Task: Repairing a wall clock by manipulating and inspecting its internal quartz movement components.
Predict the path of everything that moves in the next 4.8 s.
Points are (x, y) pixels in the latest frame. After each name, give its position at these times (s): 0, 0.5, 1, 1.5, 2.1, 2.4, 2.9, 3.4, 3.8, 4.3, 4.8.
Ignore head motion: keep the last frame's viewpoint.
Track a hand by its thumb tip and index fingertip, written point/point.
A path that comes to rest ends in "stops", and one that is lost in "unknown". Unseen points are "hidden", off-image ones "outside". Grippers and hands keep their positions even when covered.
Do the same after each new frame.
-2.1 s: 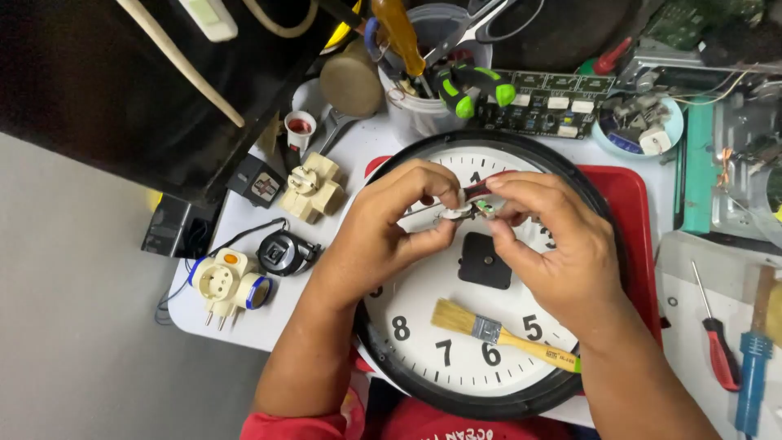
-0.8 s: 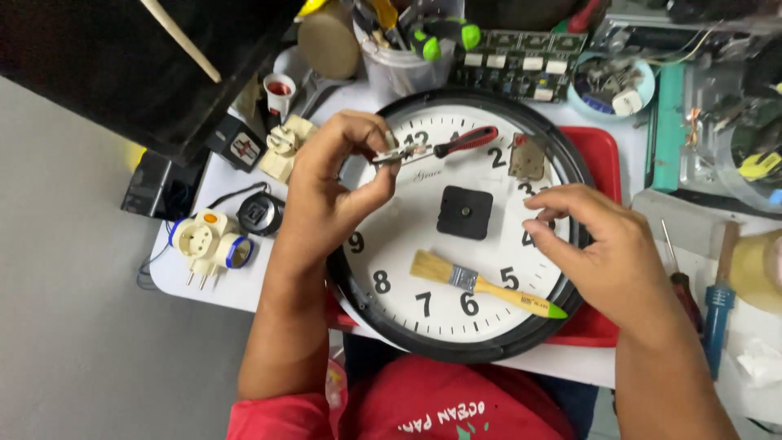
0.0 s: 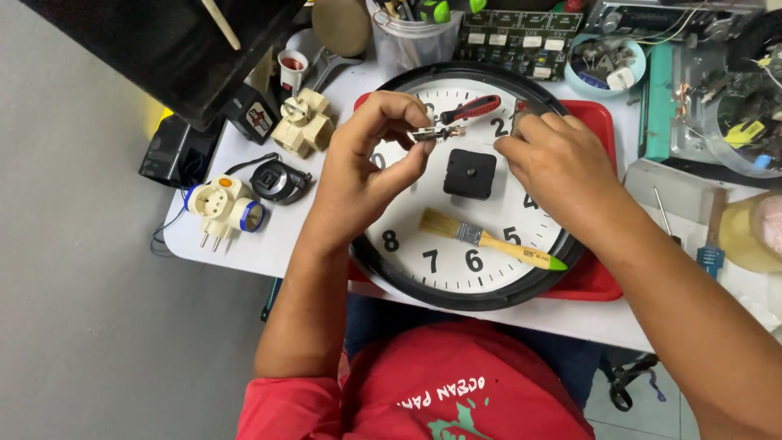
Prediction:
clock movement assembly with copper coil: (436, 133) (454, 156) (469, 155) (519, 129) (469, 107) (464, 106) (487, 119) (450, 107) (399, 59) (451, 36) (451, 41)
white gear with thin metal shaft: hidden hidden hidden (535, 186) (498, 164) (525, 140) (535, 116) (534, 124) (518, 122) (502, 119) (505, 115)
left hand: (427, 142)/(422, 125) (444, 165)/(435, 149) (455, 162)/(450, 157) (503, 141)/(499, 133) (453, 117)/(453, 106) (448, 113)/(447, 103) (460, 132)/(474, 117) (430, 122)/(434, 103) (386, 74)/(382, 56) (439, 49)/(432, 32) (446, 51)/(438, 37)
right hand: (514, 152)/(507, 153) (539, 150)/(522, 150) (531, 162)/(527, 163) (546, 186)/(547, 178) (508, 166)/(505, 161) (532, 147)/(546, 132) (548, 132)/(535, 116) (544, 133)/(536, 126) (488, 117)/(498, 119) (491, 134)/(492, 109) (492, 128)/(503, 113)

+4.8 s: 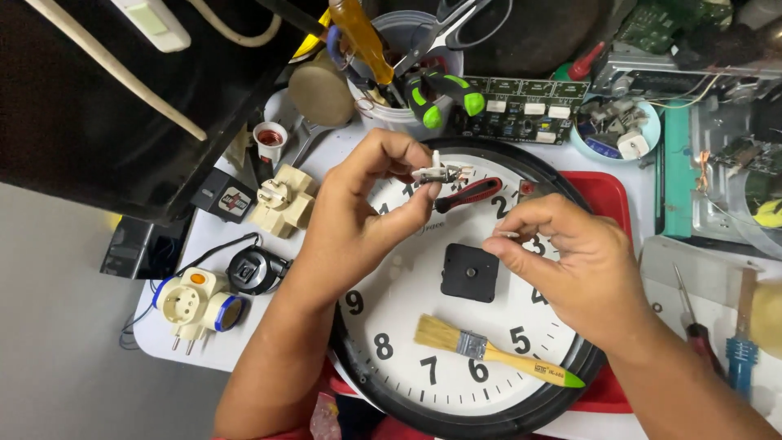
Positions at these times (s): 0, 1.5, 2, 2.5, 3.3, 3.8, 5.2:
clock movement assembly with copper coil: (441, 175) (441, 174) (440, 175) (439, 175) (462, 193) (449, 193) (389, 166)
white gear with thin metal shaft: (506, 235) (442, 214) (440, 214) (441, 213) (456, 201) (447, 202) (386, 175)
left hand: (435, 185)/(425, 170) (424, 189)/(423, 166) (423, 189)/(422, 168) (422, 189)/(420, 168) (437, 209)/(437, 190) (436, 210)/(428, 191) (393, 181)/(375, 162)
right hand: (492, 247)/(504, 232) (459, 217)/(455, 214) (457, 217)/(452, 214) (457, 216)/(453, 213) (473, 209)/(506, 188) (461, 205)/(479, 181) (419, 283)/(403, 264)

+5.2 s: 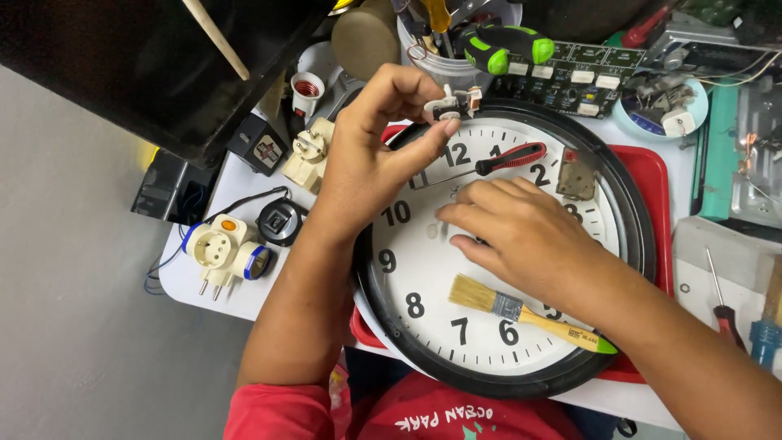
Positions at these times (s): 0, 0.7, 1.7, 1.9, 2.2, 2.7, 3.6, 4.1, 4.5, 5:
clock movement assembly with copper coil: (453, 106) (462, 105) (457, 99) (457, 98) (464, 102) (484, 125) (492, 128) stops
white gear with thin metal shaft: (448, 116) (451, 113) (448, 106) (450, 106) (455, 109) (479, 130) hidden hidden hidden (486, 136)
small white plastic gear: (435, 230) hidden hidden (470, 200) (475, 198) (523, 146) (490, 137) (496, 142) (500, 145) (500, 148)
left hand: (454, 124)/(439, 101) (456, 125)/(450, 91) (447, 117)/(443, 86) (446, 117)/(445, 87) (453, 120)/(452, 91) (475, 142)/(471, 118) (478, 145)/(482, 129) (474, 141)/(480, 133) (474, 140)/(479, 135) (468, 137)/(476, 138)
right hand: (456, 242)/(442, 221) (434, 235)/(428, 231) (437, 233)/(443, 233) (468, 204)/(463, 196) (475, 203)/(465, 196) (524, 152)/(527, 128) (501, 134)/(498, 129) (506, 140)/(505, 135) (506, 142)/(512, 136) (501, 140)/(508, 131)

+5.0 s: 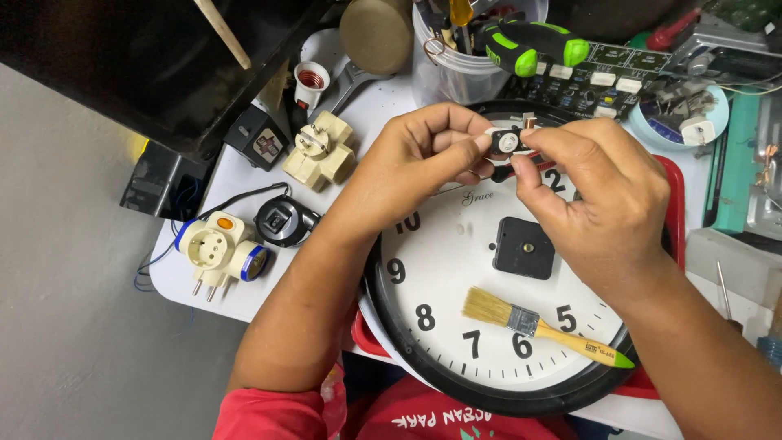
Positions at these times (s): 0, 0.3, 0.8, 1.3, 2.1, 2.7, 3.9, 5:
clock movement assembly with copper coil: (511, 139) (508, 137) (508, 136) (509, 135) (513, 137) (508, 132) (495, 142) (507, 138)
white gear with thin metal shaft: (507, 142) (505, 140) (503, 138) (504, 137) (510, 140) (503, 135) (500, 143) (561, 163)
small white plastic gear: (522, 155) (525, 154) (529, 151) (535, 152) (559, 167) (549, 162) (478, 217) (478, 217)
right hand: (521, 145)/(531, 137) (554, 149)/(532, 138) (540, 159)/(545, 145) (547, 160)/(544, 145) (563, 172)/(563, 161) (561, 168)/(563, 154) (506, 146)/(499, 130) (561, 179)/(559, 154)

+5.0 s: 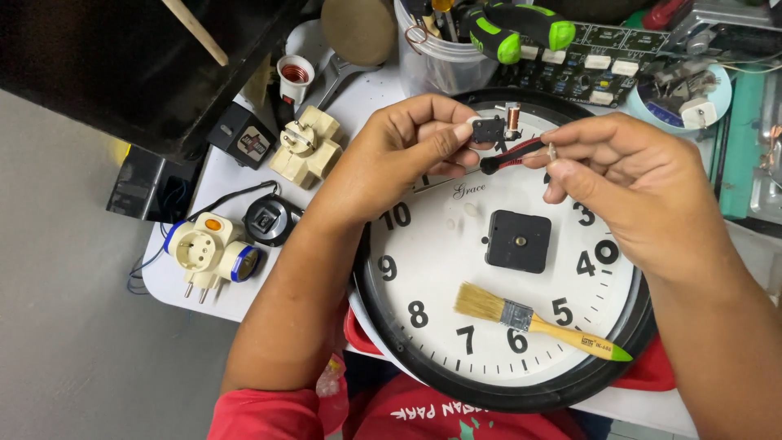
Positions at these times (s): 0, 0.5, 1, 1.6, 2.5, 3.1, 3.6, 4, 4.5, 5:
clock movement assembly with copper coil: (494, 128) (493, 127) (498, 128) (502, 129) (482, 117) (483, 121) (495, 124) (517, 138) (525, 139) (525, 142)
white gear with thin metal shaft: (551, 153) (544, 152) (541, 149) (529, 154) (496, 200) (475, 229) (503, 195) (508, 169) (522, 165) (517, 168)
left hand: (465, 131)/(475, 130) (465, 129)/(475, 130) (475, 136)/(481, 129) (480, 139)/(483, 132) (461, 128)/(468, 119) (465, 129)/(470, 126) (476, 139)/(480, 130) (489, 155)/(493, 138) (492, 166)/(498, 146) (493, 164)/(498, 151)
right hand: (552, 170)/(549, 144) (547, 170)/(543, 146) (540, 167)/(536, 139) (529, 173)/(526, 140) (459, 237)/(455, 216) (484, 238)/(472, 222) (507, 206)/(512, 192) (516, 182)/(517, 166) (533, 172)/(529, 168) (530, 170)/(527, 170)

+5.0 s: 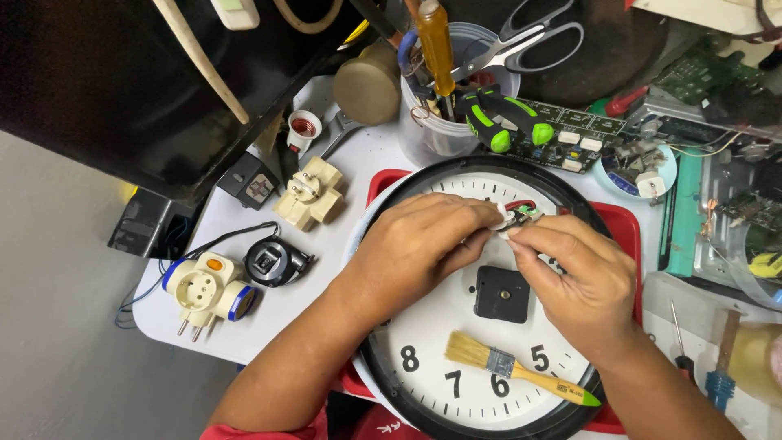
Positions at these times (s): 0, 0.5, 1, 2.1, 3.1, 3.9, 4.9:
clock movement assembly with copper coil: (517, 218) (519, 221) (522, 222) (528, 227) (514, 211) (515, 209) (499, 199)
left hand: (489, 234)/(494, 223) (493, 237)/(497, 224) (494, 243)/(502, 227) (497, 246)/(503, 234) (492, 239)/(496, 223) (496, 244)/(499, 222) (479, 217)/(485, 205)
right hand: (518, 236)/(516, 236) (517, 238)/(521, 240) (515, 241)/(543, 226) (517, 241)/(536, 248) (518, 230)/(526, 219) (516, 231)/(523, 223) (513, 220)/(510, 211)

